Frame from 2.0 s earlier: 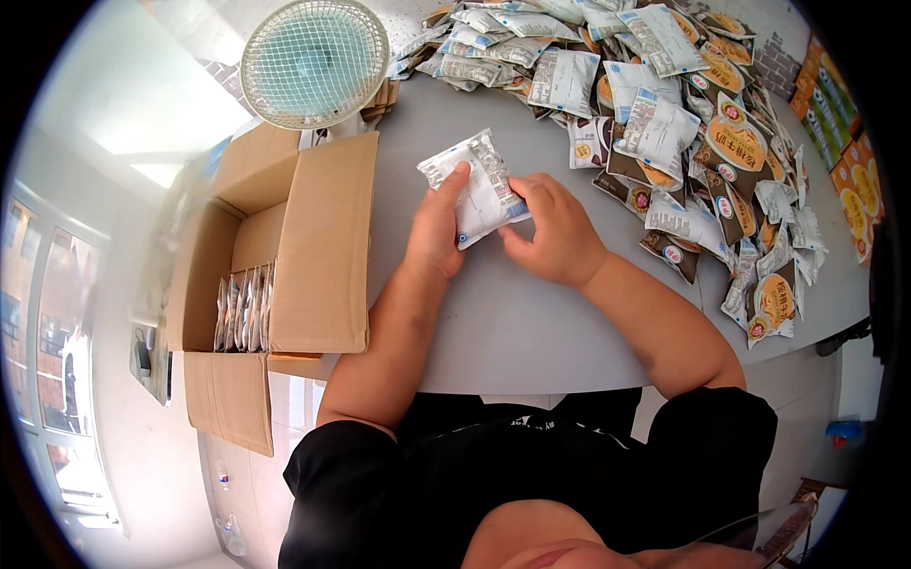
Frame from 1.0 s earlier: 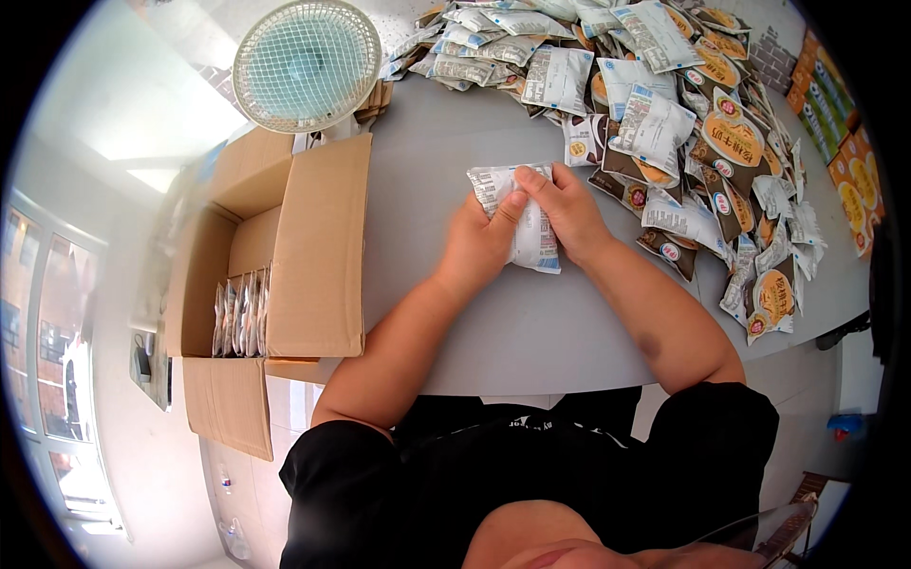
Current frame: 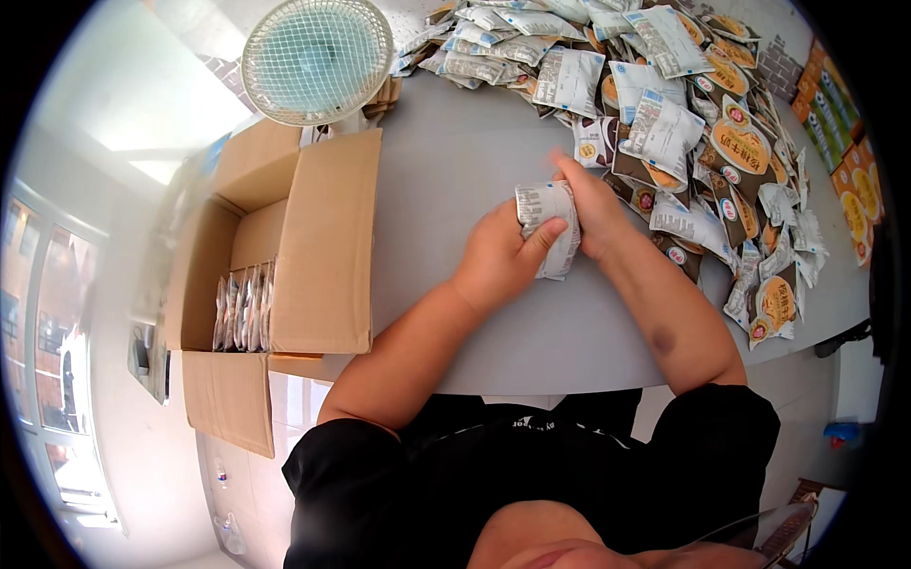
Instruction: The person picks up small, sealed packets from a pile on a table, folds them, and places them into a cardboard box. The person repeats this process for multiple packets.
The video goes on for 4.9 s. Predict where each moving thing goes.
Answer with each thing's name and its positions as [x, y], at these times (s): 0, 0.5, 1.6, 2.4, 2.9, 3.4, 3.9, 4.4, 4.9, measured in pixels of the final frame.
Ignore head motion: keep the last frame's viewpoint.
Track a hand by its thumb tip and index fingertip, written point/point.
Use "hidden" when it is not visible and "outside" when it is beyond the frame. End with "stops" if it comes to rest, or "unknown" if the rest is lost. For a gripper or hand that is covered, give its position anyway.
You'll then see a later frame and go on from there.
sealed packet with white printed back: [548, 229] [505, 186] [513, 236] [521, 222] [527, 229] [493, 206] [500, 215] [503, 219] [514, 210]
left hand: [560, 220]/[546, 210] [476, 162]/[494, 171] [492, 166]/[493, 185] [511, 175]/[504, 204] [501, 172]/[505, 194] [448, 156]/[470, 168] [468, 158]/[493, 175] [471, 157]/[496, 179] [464, 154]/[496, 171]
right hand: [557, 150]/[543, 181] [507, 210]/[512, 222] [510, 256]/[513, 255] [545, 166]/[528, 187] [541, 165]/[528, 191] [493, 230]/[502, 243] [500, 259]/[499, 256] [498, 241]/[495, 249] [507, 215]/[500, 212]

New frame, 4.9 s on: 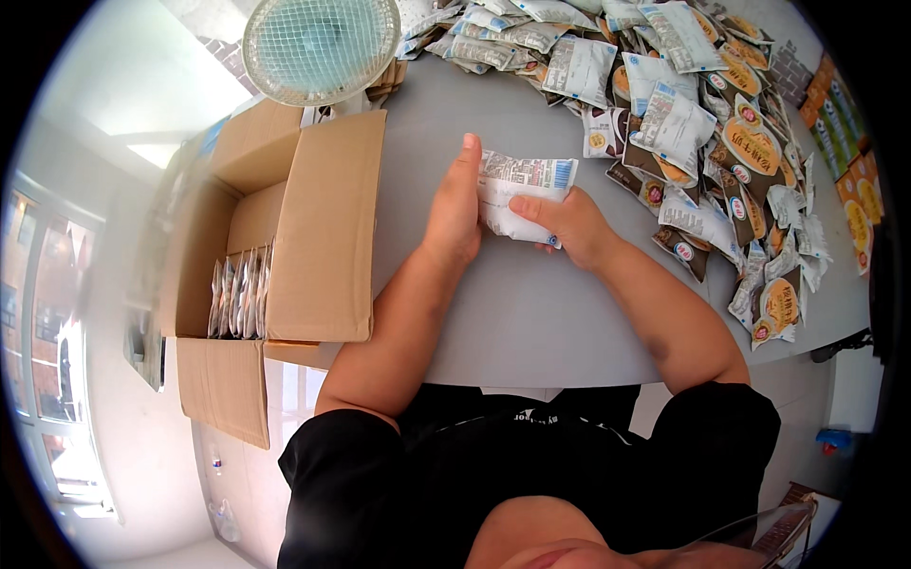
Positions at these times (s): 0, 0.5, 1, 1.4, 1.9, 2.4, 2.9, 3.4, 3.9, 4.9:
sealed packet with white printed back: [521, 196] [522, 156] [517, 192] [529, 195] [535, 198] [541, 192] [539, 196] [536, 205] [547, 190] [543, 198]
left hand: [471, 137]/[504, 156] [487, 148]/[498, 136] [496, 157]/[509, 158] [517, 158]/[528, 172] [516, 159]/[530, 171] [547, 187]/[546, 188] [519, 162]/[529, 172] [524, 164]/[528, 168] [553, 198]/[551, 192] [543, 187]/[552, 194]
right hand: [515, 202]/[506, 199] [535, 170]/[524, 167] [525, 178]/[527, 184] [541, 167]/[530, 179] [542, 168]/[529, 180] [544, 164]/[531, 164] [549, 157]/[534, 166] [543, 174]/[533, 177] [551, 163]/[544, 162] [552, 161]/[536, 167]

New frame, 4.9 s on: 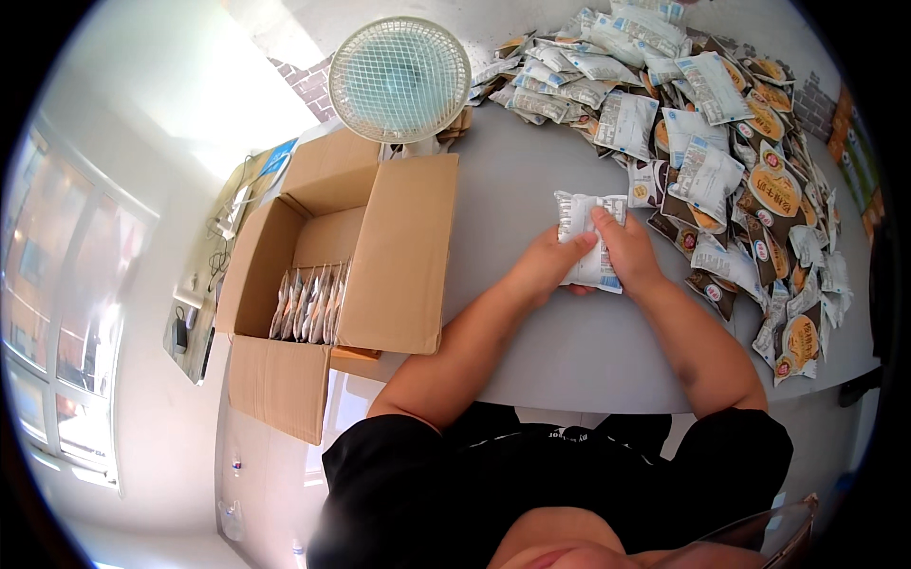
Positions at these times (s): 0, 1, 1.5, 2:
sealed packet with white printed back: [591, 242] [582, 237] [567, 267] [420, 335]
left hand: [592, 232]/[599, 238] [587, 225]/[592, 227] [578, 274]/[577, 256] [416, 348]/[414, 302]
right hand: [600, 209]/[586, 214] [593, 209]/[581, 216] [577, 221]/[559, 231] [577, 222]/[570, 233]

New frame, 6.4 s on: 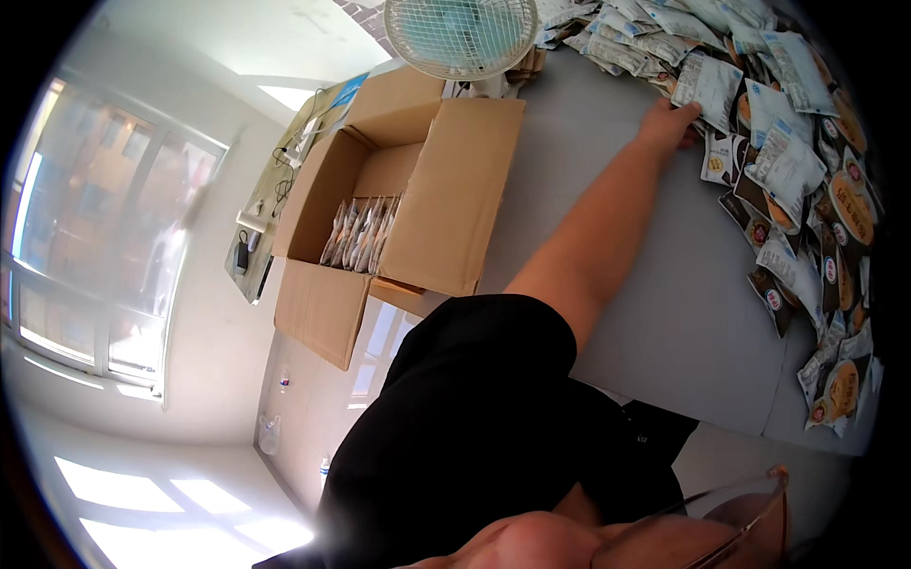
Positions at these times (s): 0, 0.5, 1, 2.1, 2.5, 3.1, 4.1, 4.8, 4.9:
brown and orange packet with white back: [707, 90] [692, 100] [658, 130] [646, 194] [631, 192] [634, 216] [622, 193] [599, 219] [600, 215]
left hand: [696, 106]/[687, 109] [670, 100]/[670, 99] [615, 124]/[632, 112] [634, 230]/[631, 211] [620, 182]/[633, 188] [641, 219]/[633, 215] [597, 167]/[614, 181] [563, 147]/[592, 169] [564, 147]/[597, 168]

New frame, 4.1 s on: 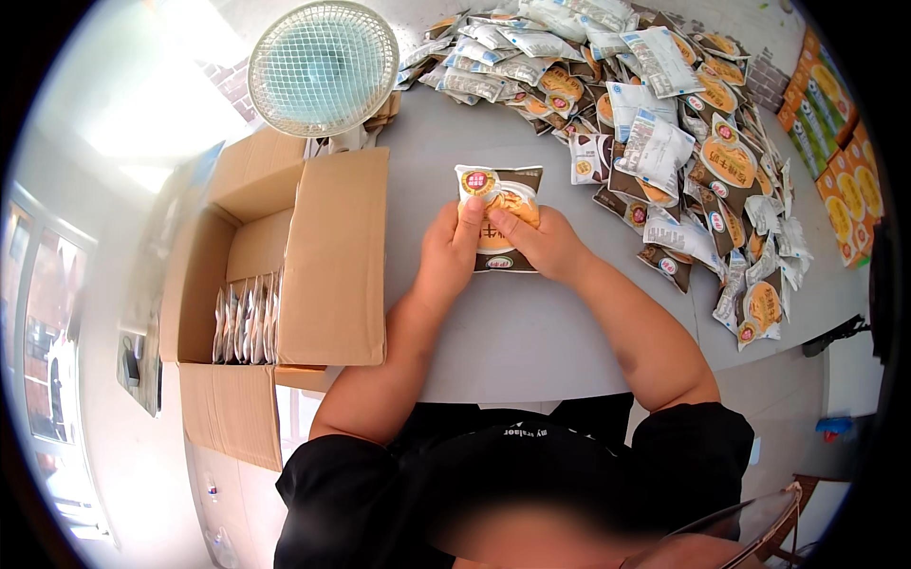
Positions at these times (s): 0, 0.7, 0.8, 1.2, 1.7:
brown and orange packet with white back: [500, 218] [482, 249] [483, 245] [486, 249] [488, 251]
left hand: [472, 200]/[488, 208] [435, 187]/[466, 202] [436, 187]/[471, 200] [442, 189]/[470, 200] [446, 192]/[470, 205]
right hand: [497, 217]/[485, 221] [477, 257]/[478, 253] stops

